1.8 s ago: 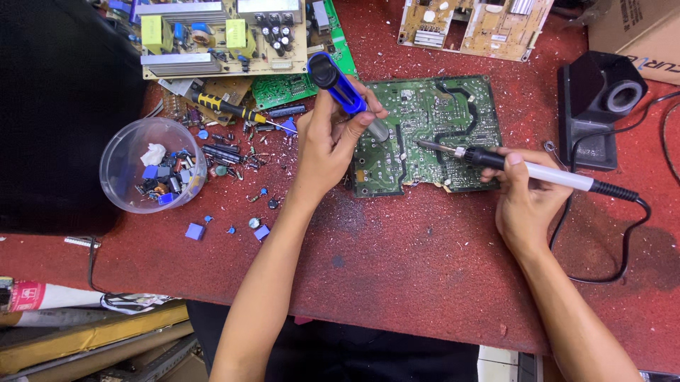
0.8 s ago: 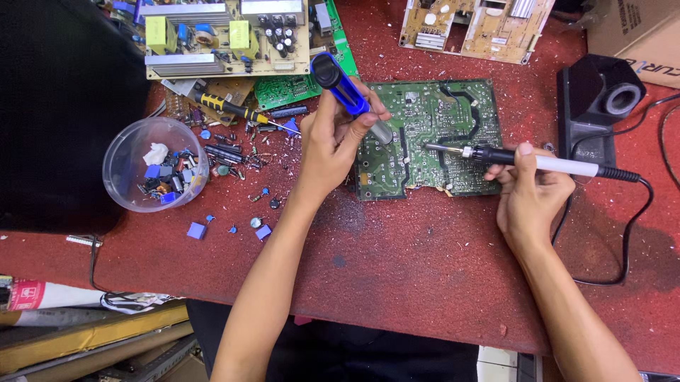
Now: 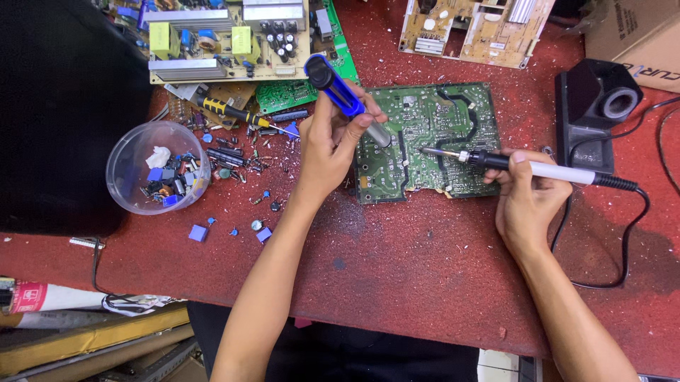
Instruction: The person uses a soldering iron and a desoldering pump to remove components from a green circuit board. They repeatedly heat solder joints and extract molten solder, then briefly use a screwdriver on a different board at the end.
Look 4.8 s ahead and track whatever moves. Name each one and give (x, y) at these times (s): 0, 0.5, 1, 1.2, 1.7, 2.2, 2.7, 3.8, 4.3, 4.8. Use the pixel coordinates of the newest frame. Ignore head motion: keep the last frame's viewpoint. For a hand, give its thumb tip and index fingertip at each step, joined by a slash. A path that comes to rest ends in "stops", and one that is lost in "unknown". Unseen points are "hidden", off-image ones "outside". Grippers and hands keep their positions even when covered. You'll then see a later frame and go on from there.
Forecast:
blue and silver desoldering pump: (350, 104) (274, 108) (277, 102) (284, 101) (324, 94) (371, 119) (379, 125) (352, 108) stops
left hand: (366, 113)/(364, 93) (203, 104)/(275, 121) (261, 80)/(255, 93) (264, 83)/(261, 93) (331, 96)/(324, 73) (385, 130)/(377, 103) (395, 137)/(391, 113) (369, 115)/(358, 97) stops

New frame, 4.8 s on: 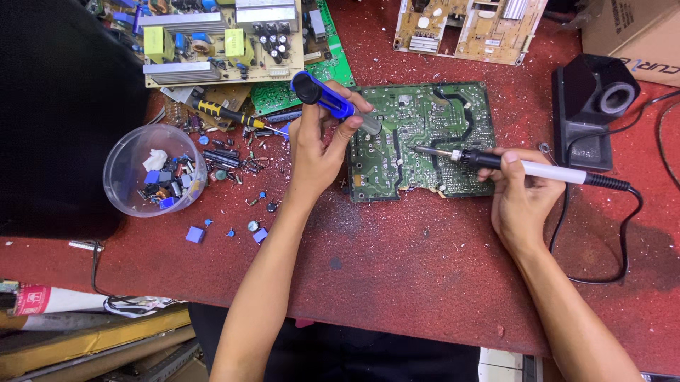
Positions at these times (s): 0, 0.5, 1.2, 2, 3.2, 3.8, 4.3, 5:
blue and silver desoldering pump: (341, 107) (342, 107) (343, 106) (270, 111) (325, 97) (365, 117) (342, 105) (321, 104)
left hand: (358, 113)/(347, 97) (360, 113)/(349, 95) (361, 113)/(349, 95) (185, 103)/(257, 114) (322, 102)/(324, 81) (376, 126)/(370, 103) (353, 106)/(349, 91) (331, 110)/(325, 95)

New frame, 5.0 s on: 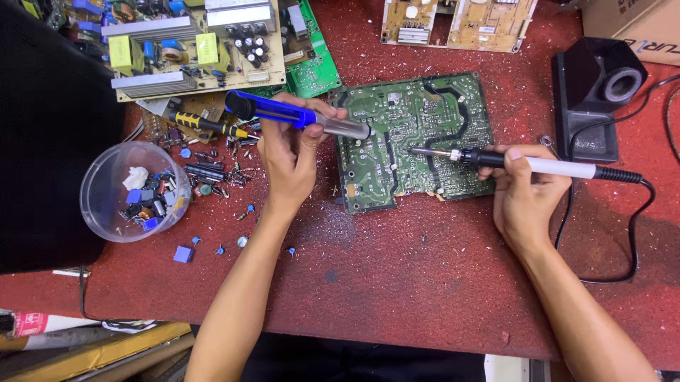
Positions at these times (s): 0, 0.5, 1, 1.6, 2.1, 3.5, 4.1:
white and black soldering iron: (521, 162) (520, 162) (522, 160) (513, 164) (520, 165) (467, 228) (547, 165)
right hand: (512, 151)/(508, 157) (512, 150)/(508, 154) (514, 150)/(510, 152) (505, 155)/(499, 155) (509, 152)/(504, 157) (441, 216)/(441, 210) (541, 148)/(533, 156)

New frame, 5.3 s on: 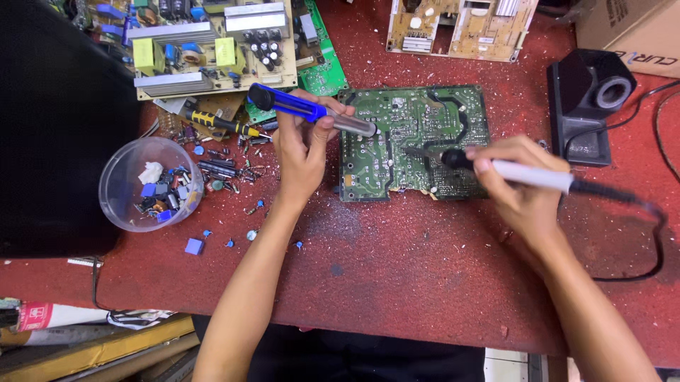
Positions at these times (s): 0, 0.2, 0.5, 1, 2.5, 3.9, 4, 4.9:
blue and silver desoldering pump: (316, 111) (314, 112) (310, 112) (307, 114) (305, 111) (267, 114) (261, 118) (269, 121)
white and black soldering iron: (492, 168) (473, 150) (471, 101) (508, 143) (517, 142) stops
left hand: (326, 117)/(318, 102) (326, 117)/(317, 101) (323, 117)/(313, 101) (318, 119)/(308, 98) (315, 114)/(307, 99) (243, 98)/(261, 93) (200, 105)/(251, 105) (245, 99)/(251, 103)
right hand: (477, 158)/(476, 160) (451, 145)/(456, 146) (446, 98)/(450, 103) (495, 130)/(490, 136) (505, 130)/(501, 138) (503, 125)/(494, 131) (504, 126)/(495, 132) (507, 128)/(501, 133)

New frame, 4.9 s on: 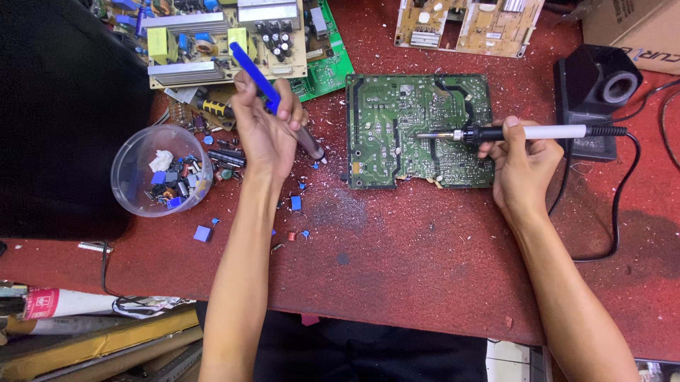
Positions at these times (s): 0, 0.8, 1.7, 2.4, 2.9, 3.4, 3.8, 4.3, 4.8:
blue and silver desoldering pump: (277, 107) (290, 84) (334, 101) (332, 102) (335, 103) (346, 110) (364, 111) (375, 109) (337, 103)
white and black soldering iron: (517, 133) (518, 137) (484, 139) (490, 142) (515, 138) (527, 138) stops
left hand: (256, 84)/(261, 89) (292, 84)/(282, 64) (344, 109)/(340, 89) (345, 108)/(338, 89) (346, 109)/(337, 91) (357, 119)/(351, 99) (377, 121)/(370, 101) (387, 119)/(387, 96) (351, 111)/(352, 100)
right hand: (510, 119)/(504, 125) (510, 121)/(504, 130) (471, 122)/(469, 131) (474, 127)/(473, 135) (507, 123)/(496, 128) (519, 126)/(514, 131) (518, 125)/(511, 131) stops

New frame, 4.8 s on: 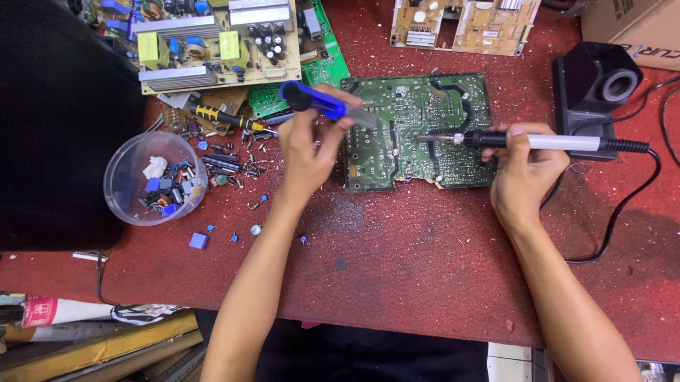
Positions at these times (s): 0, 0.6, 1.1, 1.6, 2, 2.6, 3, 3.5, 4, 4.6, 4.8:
blue and silver desoldering pump: (334, 107) (326, 104) stops
left hand: (348, 115)/(349, 103) (342, 111)/(331, 92) stops

